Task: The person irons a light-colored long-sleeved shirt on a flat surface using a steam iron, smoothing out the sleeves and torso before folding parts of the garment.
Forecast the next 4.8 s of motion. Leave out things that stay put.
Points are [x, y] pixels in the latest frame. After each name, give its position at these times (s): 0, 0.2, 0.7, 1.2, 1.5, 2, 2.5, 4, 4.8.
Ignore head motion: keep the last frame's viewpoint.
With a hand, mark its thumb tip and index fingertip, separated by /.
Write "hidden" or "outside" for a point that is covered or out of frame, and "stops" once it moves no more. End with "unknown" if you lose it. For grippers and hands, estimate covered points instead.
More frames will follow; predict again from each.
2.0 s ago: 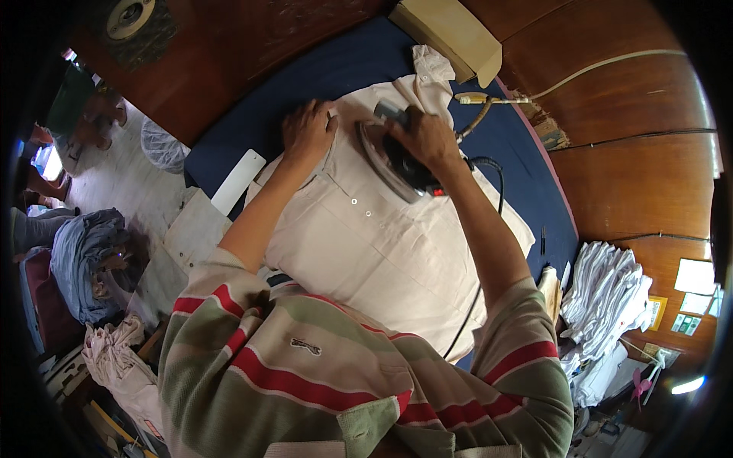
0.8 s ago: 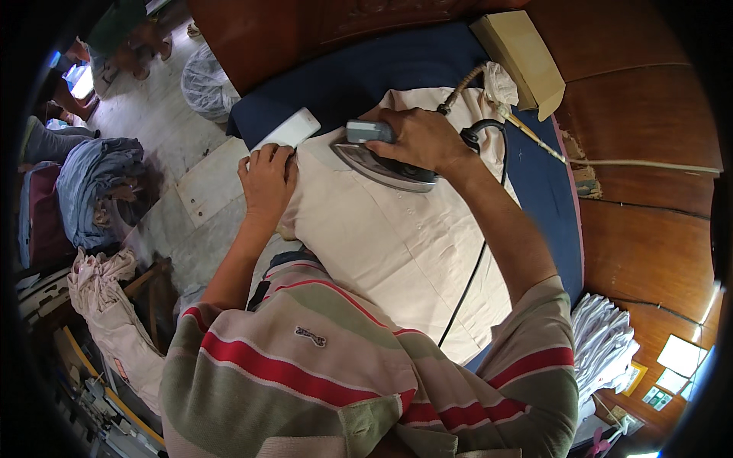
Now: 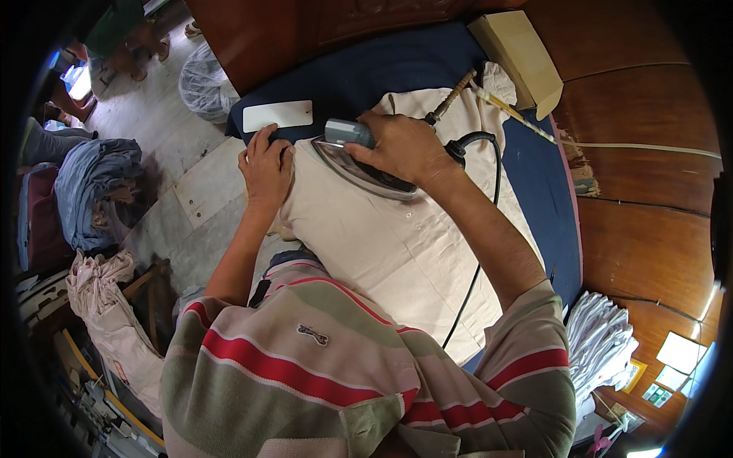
steam iron: [366, 164] [353, 166] [453, 190] [437, 141] [440, 179] [529, 288] [508, 242] [478, 226] [506, 288]
left hand: [288, 151]/[286, 146] [282, 159]/[280, 151] [294, 152]/[289, 136] [374, 89]/[382, 80] [394, 92]/[402, 85] [414, 129]/[424, 106] [485, 142]/[486, 136] [452, 140]/[462, 129] [462, 202]/[473, 187]
right hand: [351, 149]/[368, 126] [332, 147]/[356, 125] [453, 177]/[470, 157] [420, 108]/[447, 102] [426, 154]/[450, 147] [531, 274]/[545, 266] [517, 221]/[525, 225] [483, 211]/[491, 200] [515, 282]/[521, 266]

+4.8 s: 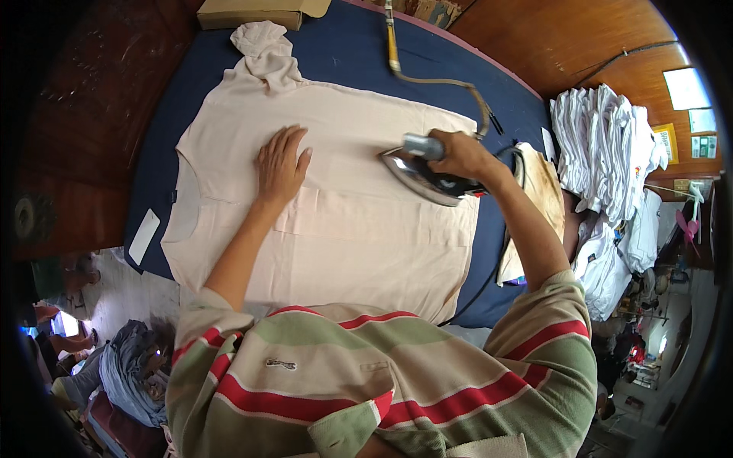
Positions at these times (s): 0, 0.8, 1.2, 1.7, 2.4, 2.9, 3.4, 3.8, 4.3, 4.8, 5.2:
steam iron: [433, 174] [366, 112] [272, 162] [426, 178] [489, 146] [451, 130] [349, 93] [291, 163] [389, 183] [458, 174] [473, 149]
left hand: [309, 150]/[304, 129] [296, 108]/[299, 84] [217, 134]/[217, 112] [210, 131]/[214, 109] [212, 134]/[214, 112] [290, 101]/[298, 83] [287, 91]/[297, 72] [223, 133]/[224, 109] [216, 134]/[216, 110] [228, 138]/[228, 108] unknown
right hand: [434, 161]/[429, 141] [351, 108]/[348, 89] [256, 166]/[250, 146] [435, 173]/[426, 155] [486, 136]/[486, 121] [447, 123]/[443, 103] [337, 78]/[340, 60] [285, 158]/[277, 140] [401, 180]/[389, 159] [462, 166]/[460, 146] [470, 120]/[481, 117]

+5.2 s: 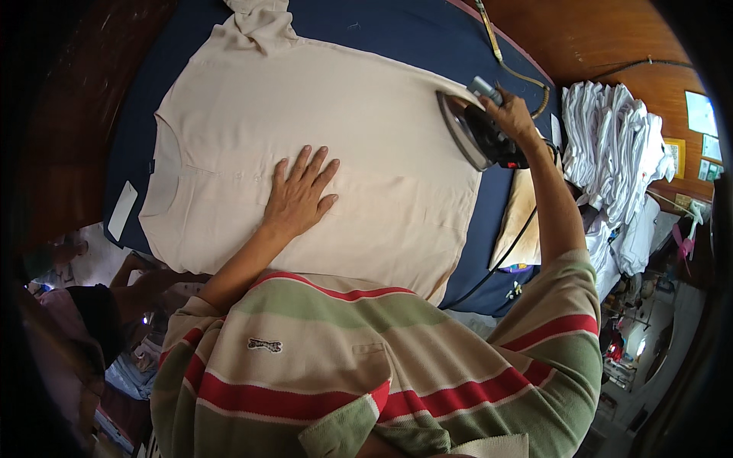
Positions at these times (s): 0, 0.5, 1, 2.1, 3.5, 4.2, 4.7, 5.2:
steam iron: [481, 131] [459, 156] [499, 162] [549, 207] stops
cream long-sleeved shirt: [315, 160] [315, 160] [315, 160] [319, 172] [308, 135] [311, 145] [311, 145] [316, 141]
rectangular garment hang tag: [123, 211] [123, 211] [123, 211] [123, 211] [123, 211] [130, 148] [129, 154] [129, 154]
right hand: [479, 97]/[490, 95] [461, 148]/[468, 129] [506, 157]/[519, 133] [482, 111]/[485, 101] [446, 272]/[445, 259] [437, 145]/[451, 124] [445, 149]/[459, 128] [454, 105]/[458, 92]

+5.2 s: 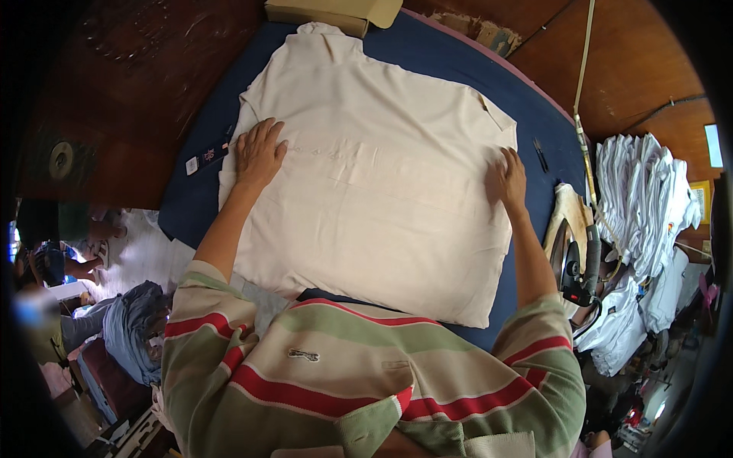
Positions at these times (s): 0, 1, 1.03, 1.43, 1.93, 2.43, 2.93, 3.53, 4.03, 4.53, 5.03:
steam iron: [574, 267] [574, 267] [574, 267] [574, 267] [574, 267] [574, 267] [574, 267] [574, 267] [574, 267] [573, 263] [446, 214]
left hand: [282, 146]/[278, 125] [283, 140]/[283, 117] [285, 136]/[285, 112] [369, 67]/[381, 56] [330, 66]/[335, 50] [270, 72]/[264, 62] [266, 69]/[262, 60] [274, 92]/[268, 75] outside/[431, 428] outside [330, 153]/[323, 132]
right hand: [497, 162]/[502, 150] [488, 139]/[497, 121] [487, 144]/[497, 126] [485, 171]/[496, 152] [489, 168]/[495, 155] [452, 84]/[449, 73] [468, 77]/[469, 67] [489, 138]/[499, 120] [581, 232]/[606, 224] [585, 244]/[591, 249] [438, 193]/[458, 170]

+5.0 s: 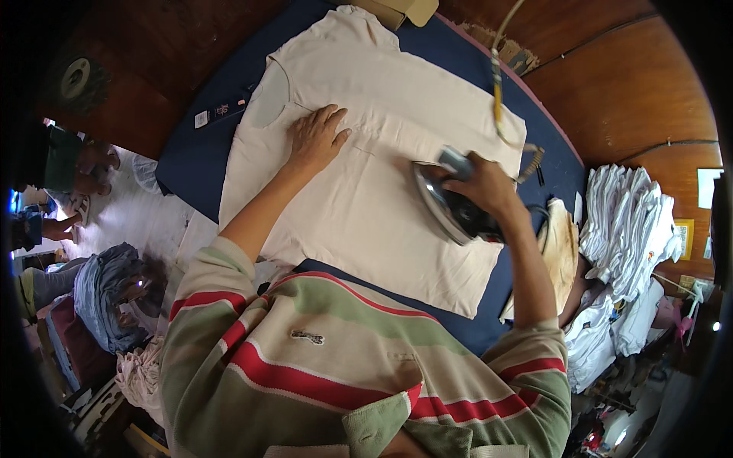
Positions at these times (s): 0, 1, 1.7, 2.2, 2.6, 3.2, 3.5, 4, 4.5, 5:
steam iron: [456, 203] [395, 164] [397, 138] [433, 172] [411, 177] [442, 168] [459, 183] [444, 177] [442, 184] [440, 166]
right hand: [448, 183]/[466, 166] [389, 138]/[411, 138] [381, 110]/[402, 108] [424, 151]/[443, 149] [403, 164]/[422, 160] [431, 144]/[449, 146] [456, 164]/[471, 165] [437, 164]/[453, 162] [440, 173]/[456, 173] [430, 146]/[445, 142]

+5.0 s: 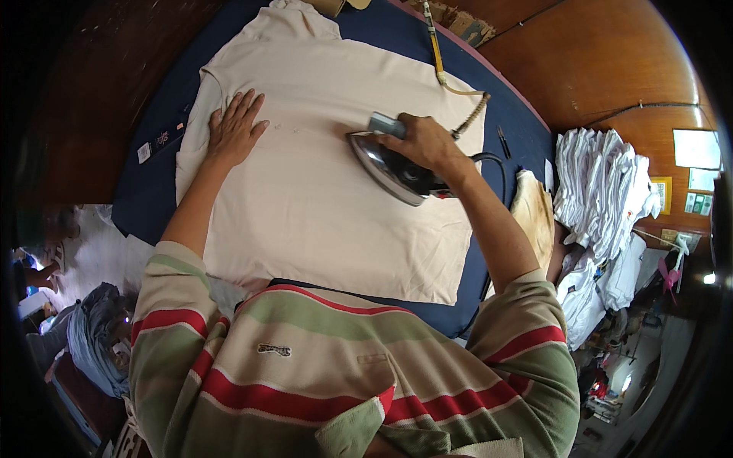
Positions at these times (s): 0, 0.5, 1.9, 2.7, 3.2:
steam iron: [395, 164] [395, 173] [487, 185] [495, 190] [527, 231]
left hand: [261, 123]/[258, 96] [332, 137]/[333, 105] [258, 125]/[258, 96] [275, 159]/[280, 127] [394, 305]/[408, 293]
right hand: [383, 138]/[401, 131] [385, 157]/[400, 147] [492, 167]/[502, 155] [501, 177]/[514, 158] [543, 212]/[556, 200]

